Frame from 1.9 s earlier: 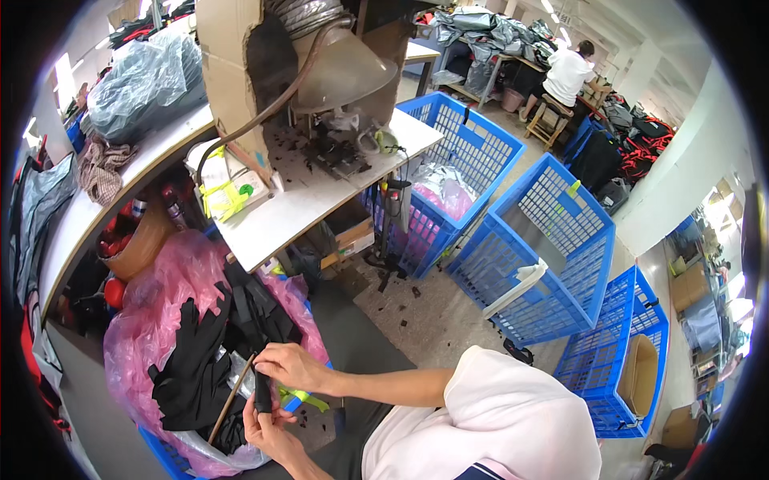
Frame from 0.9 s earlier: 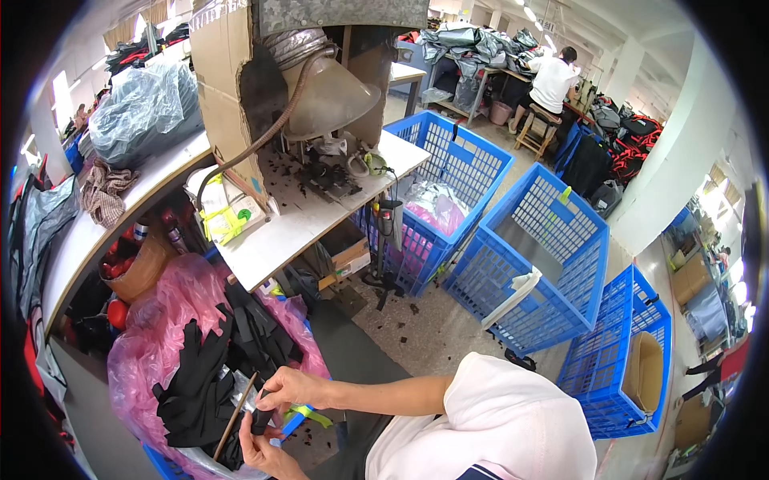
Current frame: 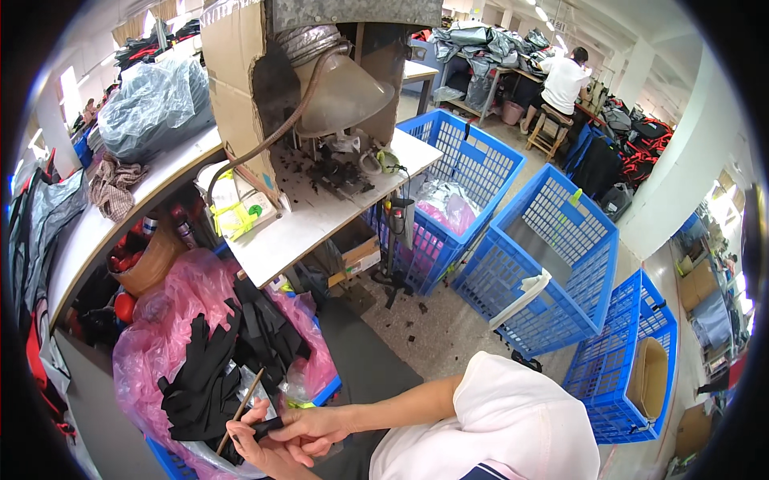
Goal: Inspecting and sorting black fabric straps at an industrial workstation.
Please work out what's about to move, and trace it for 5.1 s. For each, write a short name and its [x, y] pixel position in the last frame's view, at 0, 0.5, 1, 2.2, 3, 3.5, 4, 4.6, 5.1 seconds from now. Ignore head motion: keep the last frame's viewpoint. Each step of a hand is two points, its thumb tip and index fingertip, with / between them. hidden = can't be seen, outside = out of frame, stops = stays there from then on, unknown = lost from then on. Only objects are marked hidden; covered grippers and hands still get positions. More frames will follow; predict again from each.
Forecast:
short black fabric sleeve: [267, 426] [256, 429] [241, 428] [241, 440] [246, 419] hidden hidden [235, 474] [228, 478]
wooden stick: [242, 408] [242, 408] [242, 408] [242, 408] [242, 408] [242, 408] [242, 408] [237, 427] [263, 448]
left hand: [228, 432]/[257, 425] [219, 416]/[237, 421] [208, 421]/[231, 426] [204, 426]/[228, 435] [218, 413]/[239, 420] [241, 417]/[252, 416] [255, 425]/[273, 439] [215, 476]/[230, 472] [204, 475]/[223, 478]
right hand: [271, 432]/[295, 451] [276, 429]/[283, 425] [250, 433]/[261, 446] [260, 433]/[263, 431] [257, 428]/[262, 437] [284, 433]/[274, 429] [298, 443]/[294, 441] [272, 402]/[270, 398] [310, 408]/[297, 407]

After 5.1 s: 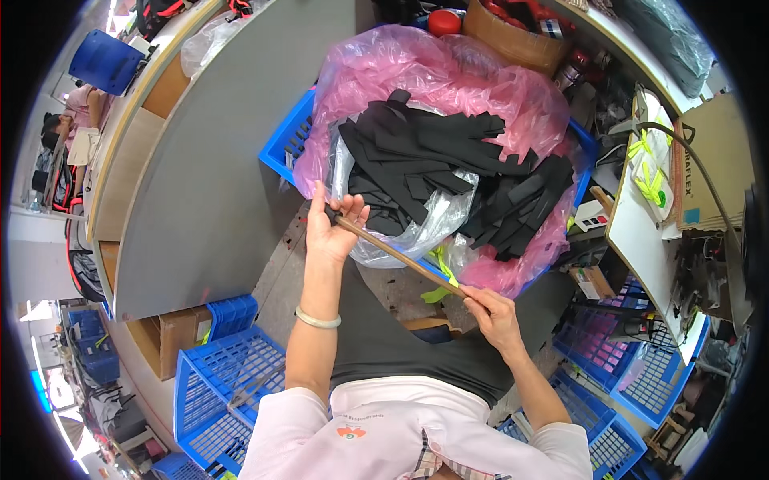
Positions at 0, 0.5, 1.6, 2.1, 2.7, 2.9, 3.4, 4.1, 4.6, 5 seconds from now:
short black fabric sleeve: [333, 216] [312, 203] [250, 196] [279, 220] [353, 220] [371, 214] [307, 193] [388, 205] [345, 200] [323, 209]
wooden stick: [400, 257] [375, 268] [350, 268] [363, 238] [390, 223] [397, 227] [429, 236] [424, 212] stops
long black strap: hidden hidden hidden hidden hidden hidden hidden hidden [396, 121] [436, 113]
left hand: [320, 184]/[331, 210] [283, 183]/[328, 206] [272, 196]/[289, 240] [293, 225]/[350, 264] [354, 223]/[395, 228] [372, 219]/[399, 233] [310, 192]/[321, 200] [375, 210]/[374, 202] [354, 187]/[370, 185] [357, 194]/[356, 174]
right hand: [469, 302]/[467, 288] [429, 335]/[418, 325] [394, 324]/[381, 326] [426, 313]/[422, 317] [424, 311]/[409, 322] [423, 312]/[411, 324] [467, 278]/[472, 279] [413, 200]/[414, 210] [396, 116]/[399, 107] [414, 105]/[420, 101]

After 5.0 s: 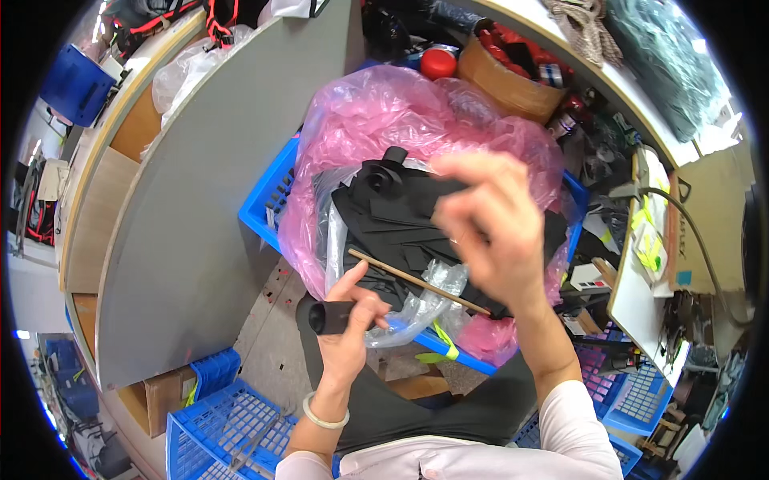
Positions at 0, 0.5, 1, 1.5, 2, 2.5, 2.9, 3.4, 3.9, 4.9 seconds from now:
short black fabric sleeve: [333, 317] [400, 385] [408, 352] [405, 350] [395, 332] [379, 329] [421, 376] [459, 409] [449, 408] [445, 385]
long black strap: [478, 230] [468, 422] [497, 394] [471, 388] [423, 366] [437, 380] [434, 391] [463, 407] [423, 389] [449, 371]
left hand: [372, 300]/[366, 272] [448, 378]/[444, 375] [415, 325]/[422, 331] [429, 333]/[422, 330] [408, 312]/[400, 309] [398, 315]/[416, 319] [446, 364]/[453, 379] [485, 399]/[476, 396] [433, 381]/[433, 400] [483, 388]/[468, 390]
right hand: [450, 214]/[461, 215] [455, 397]/[459, 388] [483, 380]/[495, 385] [447, 385]/[456, 379] [423, 380]/[414, 357] [431, 394]/[427, 369] [433, 398]/[431, 385] [449, 422]/[464, 403] [462, 416]/[483, 392] [503, 408]/[511, 384]

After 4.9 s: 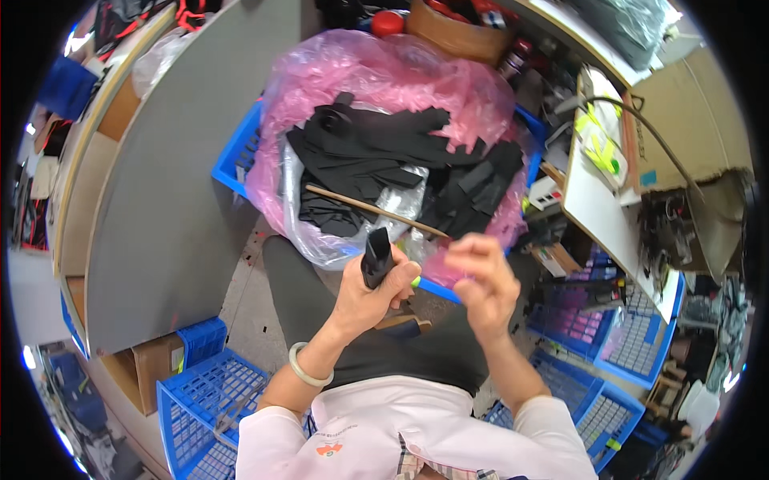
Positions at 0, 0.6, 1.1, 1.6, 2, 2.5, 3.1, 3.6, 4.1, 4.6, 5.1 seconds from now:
short black fabric sleeve: [376, 266] [396, 331] [417, 297] [404, 301] [412, 279] [364, 239] [402, 263] [414, 265] [495, 187] stops
long black strap: [377, 250] [402, 314] [422, 290] [404, 240] [411, 243] [358, 229] [397, 249] [409, 252] [495, 189] stops
short black fabric sleeve: hidden hidden hidden hidden hidden hidden hidden hidden hidden [330, 232] [344, 217]
left hand: [415, 267]/[404, 276] [381, 340]/[391, 370] [440, 320]/[427, 321] [422, 281]/[433, 309] [424, 259]/[437, 275] [358, 206]/[376, 208] [406, 231]/[424, 246] [423, 249]/[434, 260] [432, 231]/[430, 224] [324, 227]/[317, 233] [344, 235]/[336, 241]
right hand: [445, 294]/[447, 263] [431, 306]/[421, 285] [421, 274]/[437, 276] [421, 241]/[417, 247] [419, 235]/[424, 245] [407, 304]/[415, 312] [426, 205]/[425, 211] [435, 214]/[434, 217] [490, 200]/[492, 201] [385, 229]/[388, 226] [378, 242]/[375, 240]

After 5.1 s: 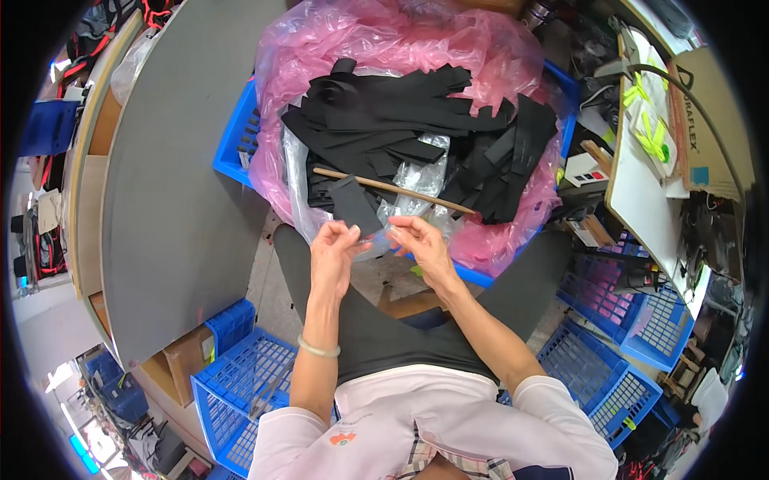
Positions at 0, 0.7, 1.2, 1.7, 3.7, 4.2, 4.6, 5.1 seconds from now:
short black fabric sleeve: [354, 206] [395, 268] [403, 279] hidden [444, 217] [419, 228] [435, 232] [442, 276]
left hand: [356, 227]/[348, 235] [379, 258]/[374, 270] [398, 272]/[395, 279] [403, 259]/[409, 256] [434, 243]/[439, 236] [422, 248]/[427, 249] [434, 245]/[430, 256] [430, 266]/[431, 279]
right hand: [396, 232]/[392, 228] [414, 302]/[413, 288] [421, 308]/[403, 302] [439, 270]/[422, 262] [454, 245]/[455, 237] [437, 254]/[452, 243] [448, 258]/[453, 234] [459, 292]/[455, 261]

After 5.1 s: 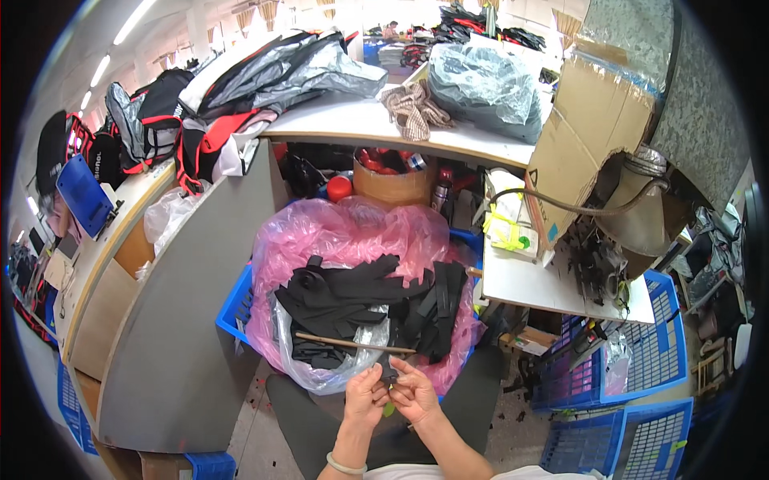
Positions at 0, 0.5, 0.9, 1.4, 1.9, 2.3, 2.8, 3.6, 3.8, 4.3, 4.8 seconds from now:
short black fabric sleeve: [387, 371] [379, 367] [384, 360] [378, 367] [380, 365] [390, 369] [371, 365] [355, 379] [353, 371] stops
left hand: [377, 365]/[380, 374] [367, 359]/[370, 368] [373, 366]/[376, 364] [370, 373]/[377, 359] [371, 378]/[376, 362] [375, 381]/[380, 363] [351, 364]/[358, 354] [337, 343]/[351, 337] [356, 352]/[364, 346] [330, 337]/[339, 357] [333, 337]/[338, 362]
right hand: [401, 379]/[394, 361] [393, 373]/[390, 360] [393, 364]/[390, 356] [388, 363]/[394, 356] [398, 357]/[403, 354] [406, 355]/[403, 353] [392, 365]/[383, 362] [356, 391]/[354, 396] [355, 377]/[355, 394] [351, 372]/[343, 379] [360, 380]/[360, 381]

